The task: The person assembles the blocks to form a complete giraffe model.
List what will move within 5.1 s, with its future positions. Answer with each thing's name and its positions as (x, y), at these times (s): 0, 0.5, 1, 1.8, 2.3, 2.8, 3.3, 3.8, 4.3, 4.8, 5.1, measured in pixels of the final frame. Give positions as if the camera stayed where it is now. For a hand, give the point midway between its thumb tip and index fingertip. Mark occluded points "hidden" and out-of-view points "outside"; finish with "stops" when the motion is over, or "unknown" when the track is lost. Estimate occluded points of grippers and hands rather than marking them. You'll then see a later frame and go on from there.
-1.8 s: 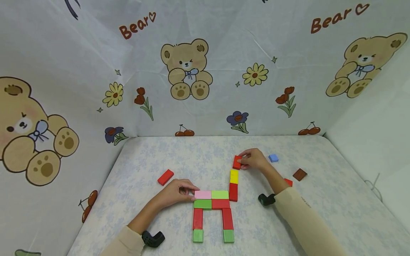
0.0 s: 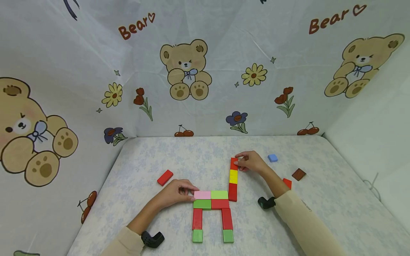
red rectangular block: (288, 183) (288, 183) (288, 183) (288, 183) (287, 186) (274, 174) (254, 157) (244, 146) (240, 149) stops
right hand: (238, 161) (242, 160) (264, 153) (288, 180) (289, 188) (277, 175) (257, 158) (246, 147) (242, 149) stops

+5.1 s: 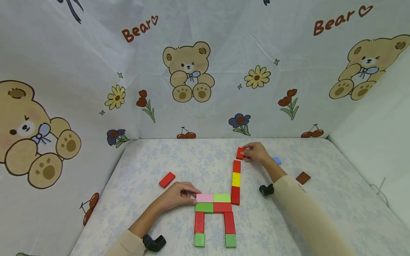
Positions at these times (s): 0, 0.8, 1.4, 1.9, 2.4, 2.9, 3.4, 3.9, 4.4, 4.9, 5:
small blue square block: (277, 160) (277, 160) (277, 160) (277, 160) (277, 160) (277, 160) (276, 161) (274, 162) (271, 164) (268, 162) (267, 160)
right hand: (245, 151) (242, 153) (242, 153) (245, 151) (261, 152) (276, 151) (280, 157) (279, 163) (276, 166) (274, 163) (272, 161)

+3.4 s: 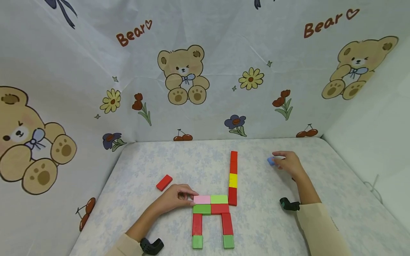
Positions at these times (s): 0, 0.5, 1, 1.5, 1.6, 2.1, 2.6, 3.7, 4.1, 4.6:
small blue square block: (272, 161) (270, 162) (266, 164) (263, 162) (262, 160) (253, 151) (245, 147) (236, 147) stops
right hand: (276, 157) (275, 162) (271, 165) (270, 163) (268, 161) (258, 153) (249, 148) (242, 146) stops

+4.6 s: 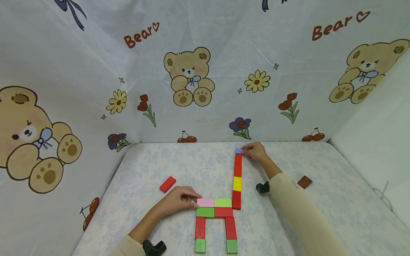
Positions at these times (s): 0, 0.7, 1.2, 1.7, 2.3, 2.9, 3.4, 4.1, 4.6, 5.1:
brown angular block: (305, 182) (305, 182) (305, 182) (305, 182) (305, 182) (305, 182) (305, 184) (302, 181) (295, 178) (296, 177)
right hand: (245, 151) (248, 149) (261, 153) (280, 158) (300, 161) (309, 178) (310, 180) (307, 177) (299, 173) (301, 176)

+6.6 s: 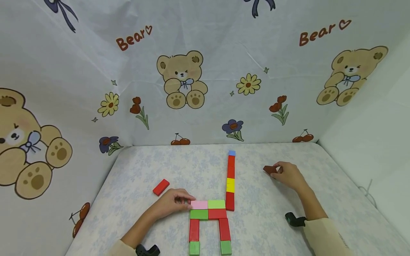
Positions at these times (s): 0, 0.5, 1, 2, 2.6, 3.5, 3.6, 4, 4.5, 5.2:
brown angular block: (270, 170) (256, 161) (247, 157) (241, 153) stops
right hand: (276, 172) (262, 163) (253, 159) (247, 154) (246, 154) (247, 155) (247, 155) (247, 156) (251, 157) (247, 176)

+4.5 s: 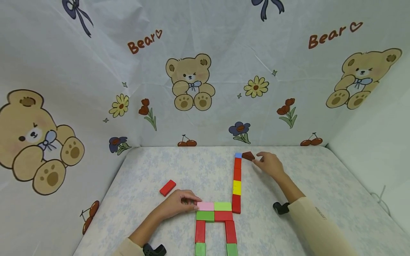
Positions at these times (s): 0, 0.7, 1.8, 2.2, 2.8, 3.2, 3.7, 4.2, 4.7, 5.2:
red rectangular block: (168, 188) (168, 188) (168, 188) (168, 188) (168, 188) (170, 187) (172, 189) (176, 192) (179, 198) (185, 203)
left hand: (202, 206) (202, 206) (202, 205) (196, 195) (177, 179) (174, 186) (174, 191) (179, 195) (182, 202) (189, 208)
right hand: (258, 159) (253, 178) (236, 210) stops

